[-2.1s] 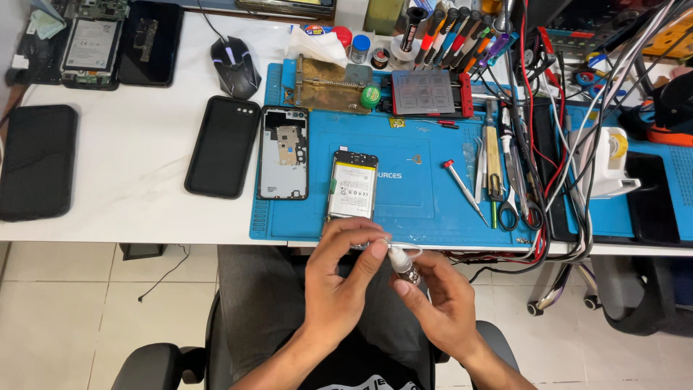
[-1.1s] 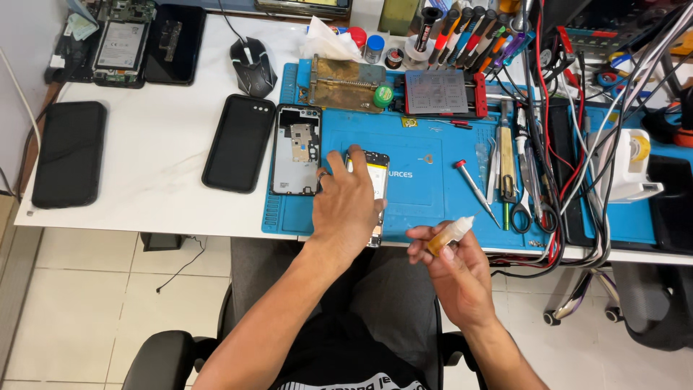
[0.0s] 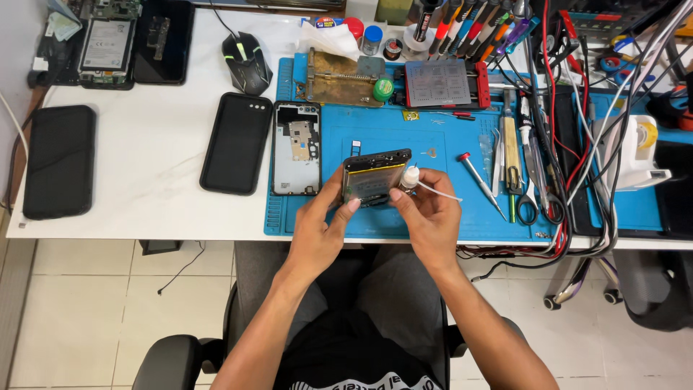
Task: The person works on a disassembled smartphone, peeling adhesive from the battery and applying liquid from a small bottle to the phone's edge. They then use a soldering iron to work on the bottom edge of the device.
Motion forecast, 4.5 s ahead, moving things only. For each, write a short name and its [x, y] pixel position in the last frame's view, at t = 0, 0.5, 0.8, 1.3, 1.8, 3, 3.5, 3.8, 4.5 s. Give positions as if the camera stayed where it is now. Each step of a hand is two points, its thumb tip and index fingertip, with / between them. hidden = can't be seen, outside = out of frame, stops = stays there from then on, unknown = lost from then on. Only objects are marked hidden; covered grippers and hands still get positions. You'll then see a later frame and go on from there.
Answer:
disassembled smartphone with exposed battery: [375, 178] [328, 167] [347, 216] [338, 192] [362, 200] [449, 241] [451, 241] stops
small needle-tip bottle: [408, 181] [504, 200] [474, 300] [499, 294] [493, 298] [467, 311] stops
left hand: [356, 200]/[350, 162] [330, 212]/[295, 156] [345, 262]/[305, 207] [352, 238]/[323, 182] [367, 253]/[351, 219] [383, 283]/[371, 237] [382, 284]/[373, 238] stops
right hand: [392, 190]/[408, 176] [501, 224]/[515, 195] [482, 318]/[487, 274] [508, 311]/[501, 272] [500, 317]/[495, 279] [464, 319]/[474, 289] stops

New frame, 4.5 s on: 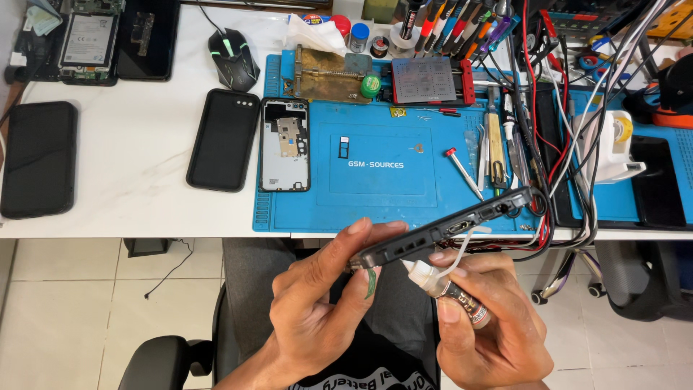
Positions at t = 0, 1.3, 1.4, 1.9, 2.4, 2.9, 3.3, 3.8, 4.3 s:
disassembled smartphone with exposed battery: [436, 229] [438, 231] [438, 231] [439, 228] [446, 231] [449, 234] stops
small needle-tip bottle: [450, 294] [452, 295] [453, 295] [467, 308] [443, 305] stops
right hand: [450, 298]/[458, 273] [449, 296]/[458, 272] [450, 296]/[459, 272] [463, 314]/[471, 288] [439, 310]/[452, 285] stops

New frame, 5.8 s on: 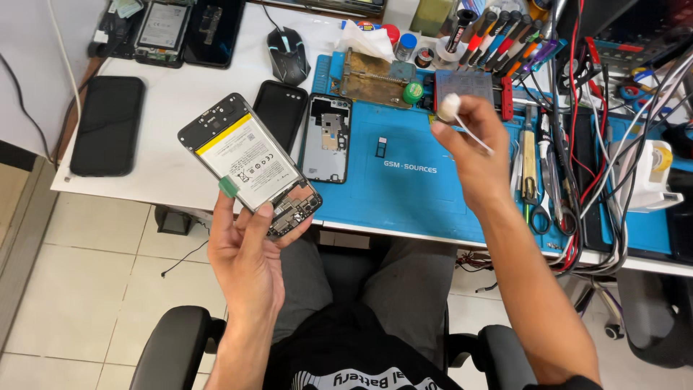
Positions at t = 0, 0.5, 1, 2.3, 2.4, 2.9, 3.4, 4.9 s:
disassembled smartphone with exposed battery: [250, 166] [242, 165] [269, 164] [321, 161] [328, 156] [357, 158] [397, 149] [385, 138]
small needle-tip bottle: [448, 108] [406, 100] [416, 112] [407, 107] stops
left hand: [266, 205]/[242, 165] [260, 209]/[232, 168] [284, 211]/[258, 173] [326, 193]/[300, 164] [332, 187]/[311, 156] [352, 187]/[347, 161] [380, 175]/[382, 148] [371, 166]/[374, 146]
right hand: [437, 126]/[451, 109] [393, 108]/[413, 102] [398, 120]/[417, 117] outside outside outside outside [536, 203]/[528, 185]

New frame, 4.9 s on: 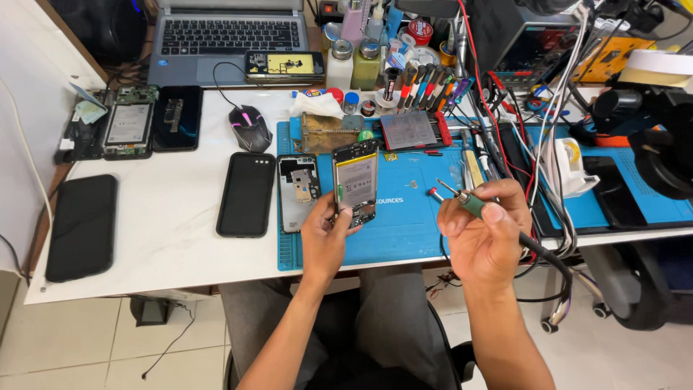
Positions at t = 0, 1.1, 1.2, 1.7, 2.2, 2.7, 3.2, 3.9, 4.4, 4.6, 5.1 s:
disassembled smartphone with exposed battery: [356, 182] [363, 190] [359, 193] [363, 200] stops
green-handled soldering iron: [487, 214] [451, 227] [438, 224] [409, 237] stops
left hand: [350, 208]/[348, 191] [351, 212]/[352, 201] [348, 215]/[349, 203] stops
right hand: [488, 208]/[478, 195] [422, 220]/[426, 211] [411, 223]/[414, 215] [381, 226]/[387, 226] stops

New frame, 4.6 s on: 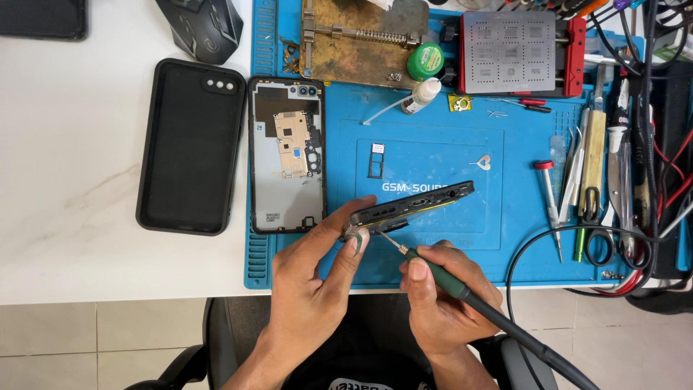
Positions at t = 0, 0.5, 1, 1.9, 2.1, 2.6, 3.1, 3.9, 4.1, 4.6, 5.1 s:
disassembled smartphone with exposed battery: [408, 208] [408, 208] [408, 208] [408, 208] [408, 207] [407, 206] [407, 206] [393, 200] [395, 200] [401, 200] [402, 201]
green-handled soldering iron: [462, 292] [463, 292] [464, 291] [466, 289] [466, 289] [466, 288] [465, 289] [589, 216] [578, 174] [557, 174] [562, 179]
right hand: [414, 264]/[424, 250] [417, 262]/[424, 250] [415, 263]/[423, 249] [417, 261]/[422, 249] [417, 261]/[422, 249] [416, 260]/[422, 248] [415, 260]/[421, 249] [552, 170]/[565, 164] [535, 143]/[539, 131] [515, 143]/[525, 129] [518, 147]/[525, 135]

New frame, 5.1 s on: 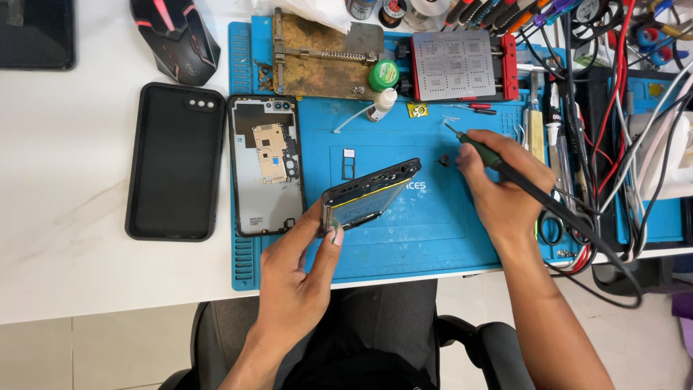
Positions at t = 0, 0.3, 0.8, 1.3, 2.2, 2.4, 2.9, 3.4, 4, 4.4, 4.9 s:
disassembled smartphone with exposed battery: [368, 195] [366, 194] [372, 191] [380, 190] [380, 189] [380, 189] [387, 192] [385, 194] stops
green-handled soldering iron: [504, 168] [548, 200] [446, 292] [429, 285] [427, 288] [426, 286] [436, 304] [424, 310] stops
left hand: [337, 235]/[337, 194] [337, 235]/[336, 196] [339, 239]/[332, 199] [338, 238]/[338, 197] [338, 239]/[338, 196] [338, 238]/[338, 197] [348, 244]/[344, 209] [354, 246]/[343, 215] stops
right hand: [465, 144]/[470, 134] [512, 185]/[503, 174] [405, 271]/[410, 252] [386, 264]/[388, 243] [384, 268]/[388, 247] [383, 264]/[386, 246] [401, 283]/[406, 258] [389, 283]/[391, 262] [385, 275]/[388, 256] [385, 274]/[388, 255] [388, 281]/[389, 260]

